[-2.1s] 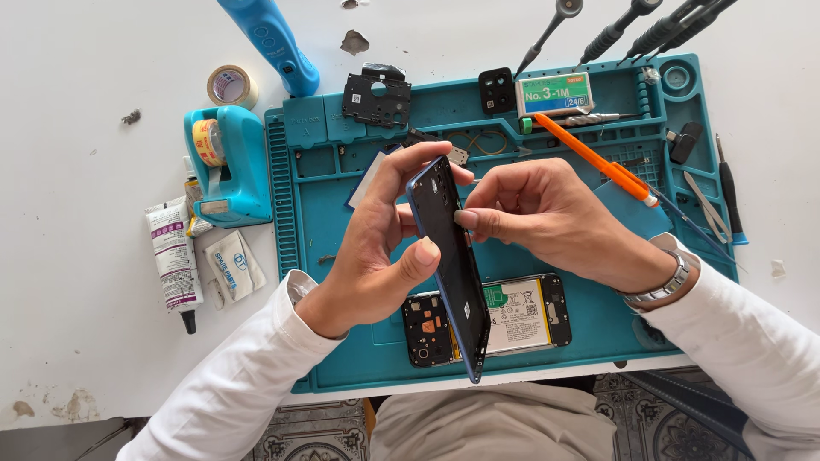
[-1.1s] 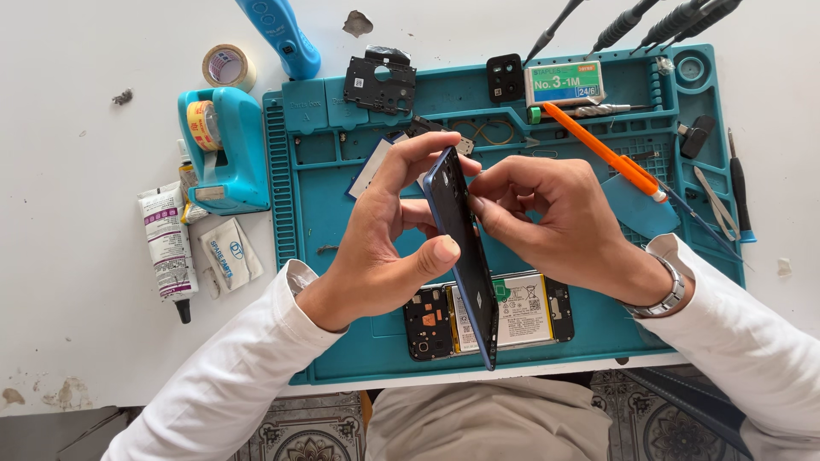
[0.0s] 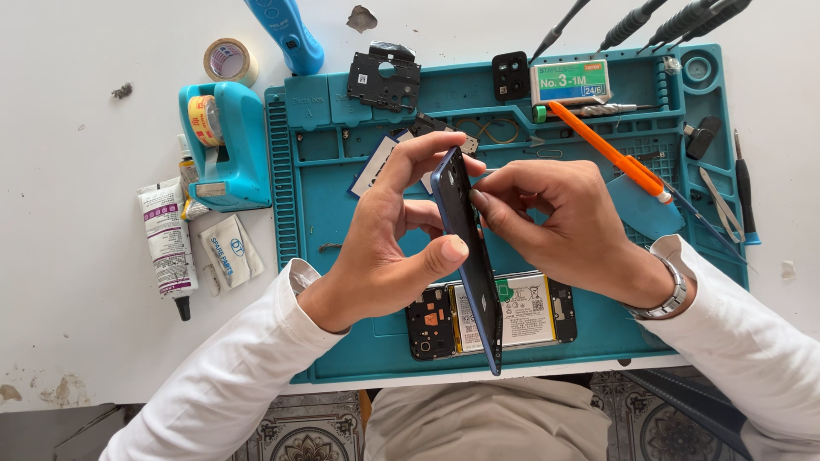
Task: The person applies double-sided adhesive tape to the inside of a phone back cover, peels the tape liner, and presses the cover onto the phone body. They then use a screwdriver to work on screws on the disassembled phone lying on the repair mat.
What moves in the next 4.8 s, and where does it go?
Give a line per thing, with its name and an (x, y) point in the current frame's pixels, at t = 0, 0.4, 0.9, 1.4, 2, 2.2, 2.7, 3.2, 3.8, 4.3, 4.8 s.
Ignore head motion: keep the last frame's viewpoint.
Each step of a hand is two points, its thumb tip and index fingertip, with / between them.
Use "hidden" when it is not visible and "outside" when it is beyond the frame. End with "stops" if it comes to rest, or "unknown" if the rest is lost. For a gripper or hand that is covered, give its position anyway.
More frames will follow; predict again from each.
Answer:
left hand: (462, 252)/(456, 143) (470, 257)/(461, 141) (472, 263)/(457, 148) (468, 257)/(452, 144) (457, 252)/(444, 144) (459, 257)/(447, 145) (468, 262)/(454, 145) (467, 257)/(452, 141) (473, 268)/(454, 145) (469, 259)/(450, 145) (466, 260)/(453, 143)

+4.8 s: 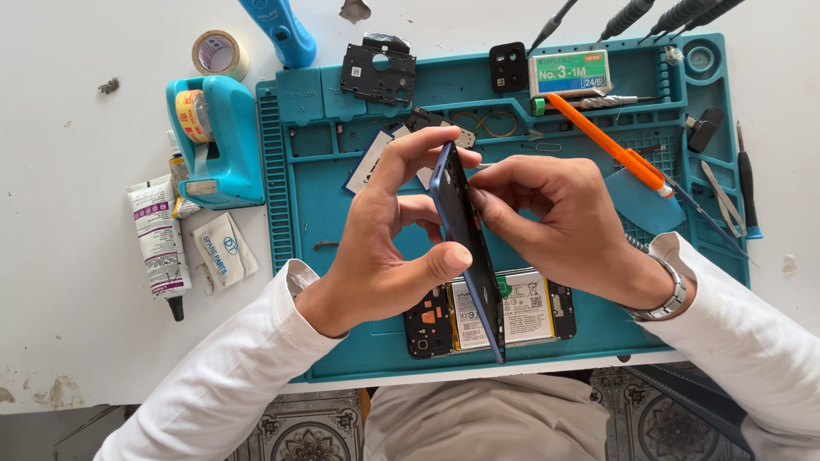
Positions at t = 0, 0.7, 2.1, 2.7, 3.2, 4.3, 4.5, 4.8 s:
blue phone back cover with black inside: (469, 250) (481, 232) (513, 300) (514, 308) (506, 307) (505, 306) (508, 300) (520, 284)
left hand: (462, 261)/(448, 139) (477, 245)/(442, 123) (443, 249)/(456, 238) (436, 259)/(456, 251) (440, 249)/(448, 242) (434, 248)/(444, 239) (441, 245)/(453, 234) (386, 268)/(461, 216)
right hand: (479, 199)/(467, 186) (489, 195)/(486, 183) (490, 259)/(487, 248) (486, 261)/(471, 258) (485, 260)/(478, 254) (484, 260)/(478, 252) (485, 255)/(476, 249) (497, 241)/(479, 234)

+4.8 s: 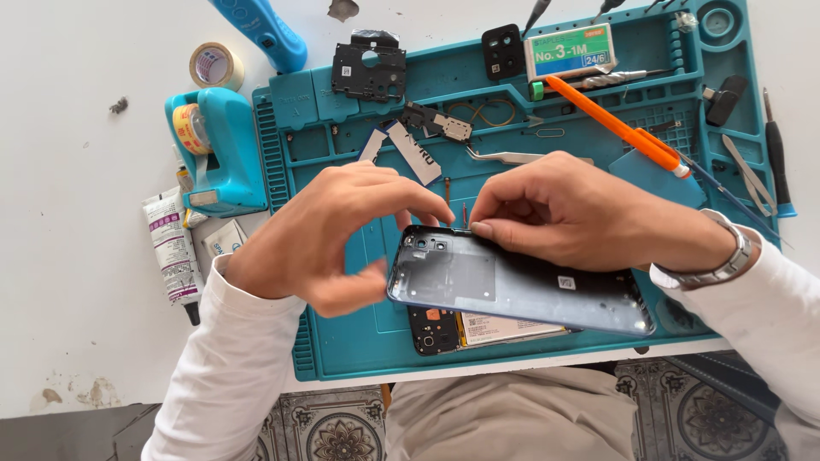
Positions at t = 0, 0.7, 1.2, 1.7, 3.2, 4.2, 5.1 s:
blue phone back cover with black inside: (515, 280) (519, 268) (508, 264) (500, 261) (510, 259) (515, 261) (507, 166)
left hand: (372, 272)/(443, 216) (415, 232)/(454, 209) (430, 226)/(449, 202) (430, 229)/(437, 201) (432, 241)/(458, 211) (416, 231)/(449, 212) (352, 153)/(324, 91)
right hand: (489, 237)/(472, 231) (489, 223)/(479, 223) (484, 216)/(474, 216) (476, 210)/(468, 216) (498, 212)/(476, 204) (488, 218)/(482, 211) (520, 166)/(532, 157)

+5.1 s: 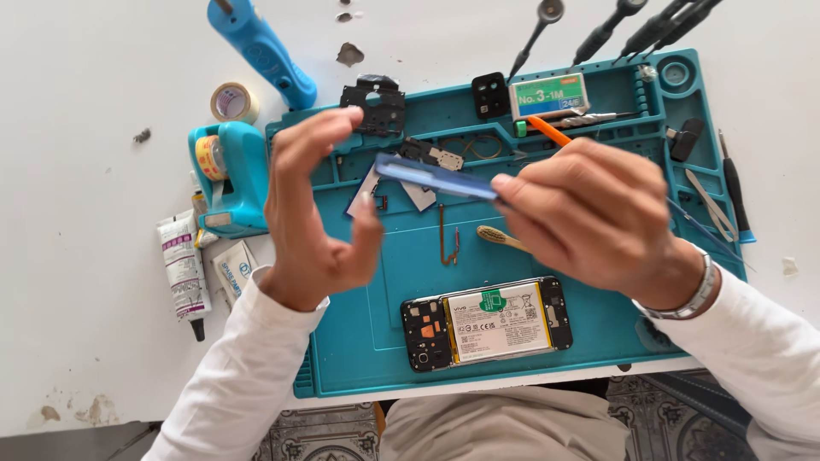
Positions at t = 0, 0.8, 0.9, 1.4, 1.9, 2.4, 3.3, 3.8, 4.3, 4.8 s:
blue phone back cover with black inside: (489, 192) (456, 233) (457, 233) (454, 244) (456, 245) (458, 240) (461, 240) (460, 246) (457, 243) (445, 153)
left hand: (359, 180)/(339, 129) (431, 253)/(414, 235) (434, 261)/(419, 236) (433, 271)/(417, 246) (440, 274)/(420, 228) (446, 260)/(411, 176) (440, 235)/(409, 183) (418, 211)/(415, 192) (418, 210)/(412, 190) (395, 199)/(330, 118)
right hand: (501, 193)/(509, 185) (468, 253)/(472, 238) (469, 253)/(470, 238) (465, 264)/(469, 248) (470, 257)/(472, 234) (474, 222)/(473, 209) (474, 228)/(446, 204) (471, 222)/(457, 192) (469, 221)/(454, 190) (512, 147)/(503, 121)

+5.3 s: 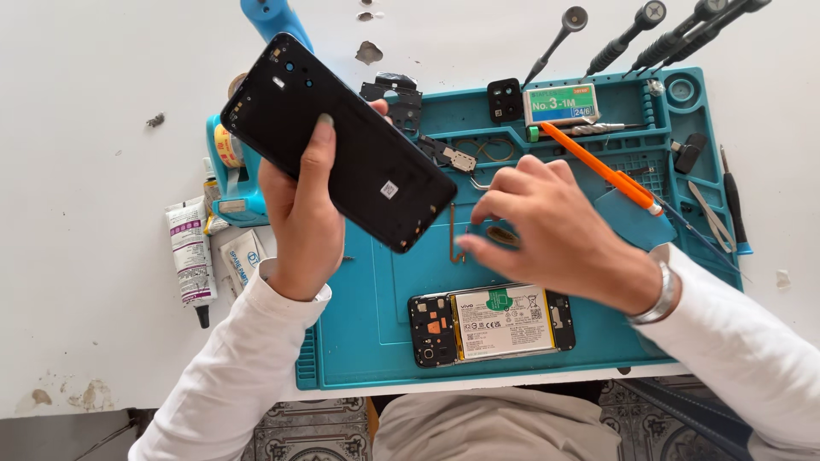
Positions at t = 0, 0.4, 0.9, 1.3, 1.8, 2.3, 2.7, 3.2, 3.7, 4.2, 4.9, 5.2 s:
blue phone back cover with black inside: (338, 142) (332, 161) (355, 173) (407, 202) (461, 244) (458, 236) (455, 235) (455, 237) (461, 238) (460, 237) (464, 237) (466, 234)
thin orange flex cable strip: (452, 234) (451, 246) (467, 242) (492, 188) (462, 218) (454, 215) (454, 206) (454, 209) (461, 212) (458, 210) (462, 211) (465, 208)
left hand: (324, 134)/(348, 113) (275, 146)/(345, 100) (271, 160)/(375, 114) (354, 204)/(416, 152) (427, 265)/(456, 180) (428, 265)/(450, 171) (417, 269)/(451, 172) (411, 266)/(455, 179) (423, 268)/(459, 174) (429, 262)/(457, 178) (450, 275)/(462, 183) (450, 256)/(458, 178)
right hand: (466, 250)/(482, 227) (466, 249)/(473, 242) (479, 236)/(488, 231) (509, 197)/(511, 188) (485, 220)/(491, 206) (481, 213)/(487, 200) (483, 211)/(486, 200) (487, 214)/(487, 203) (486, 210)/(486, 201) (481, 218)/(485, 202) stops

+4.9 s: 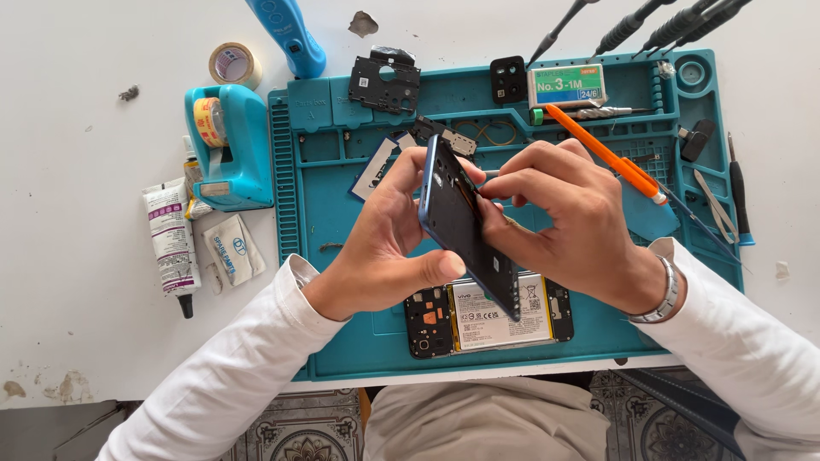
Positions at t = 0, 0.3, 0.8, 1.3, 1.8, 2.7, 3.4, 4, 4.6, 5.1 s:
blue phone back cover with black inside: (469, 228) (471, 224) (468, 227) (465, 225) (460, 226) (454, 225) (462, 225) (455, 230) stops
left hand: (454, 270)/(466, 169) (455, 249)/(462, 163) (440, 248)/(463, 161) (425, 237)/(465, 172) (415, 225)/(466, 174) (404, 216)/(460, 171) (430, 235)/(460, 175) (419, 232)/(455, 172) stops

